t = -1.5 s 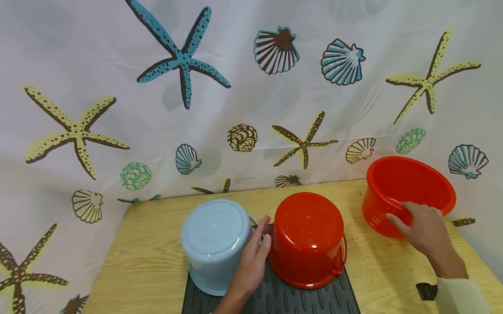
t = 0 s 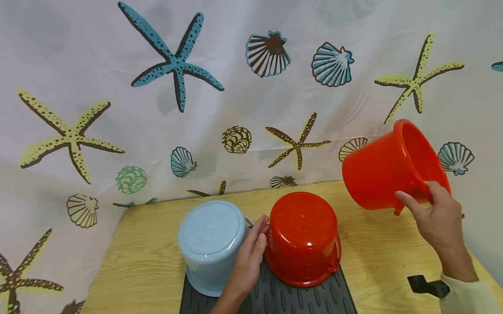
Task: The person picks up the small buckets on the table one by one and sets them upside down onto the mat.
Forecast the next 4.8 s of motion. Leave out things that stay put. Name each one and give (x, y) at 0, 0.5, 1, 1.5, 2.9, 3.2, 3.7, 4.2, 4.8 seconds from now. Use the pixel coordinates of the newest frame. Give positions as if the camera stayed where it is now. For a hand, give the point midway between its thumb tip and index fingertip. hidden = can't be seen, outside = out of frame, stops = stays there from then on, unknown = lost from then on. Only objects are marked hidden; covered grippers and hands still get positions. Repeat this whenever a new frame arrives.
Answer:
red plastic bucket: (393, 168) (382, 158) (343, 177) (300, 213) (260, 257) (254, 266) (247, 290) (255, 295) (265, 303)
left hand: (252, 216) (250, 213) (238, 202) (221, 201) (186, 237) (175, 239) (175, 256) (187, 271) (209, 281)
right hand: (378, 185) (383, 179) (360, 187) (329, 200) (285, 241) (281, 251) (272, 274) (278, 288) (280, 294)

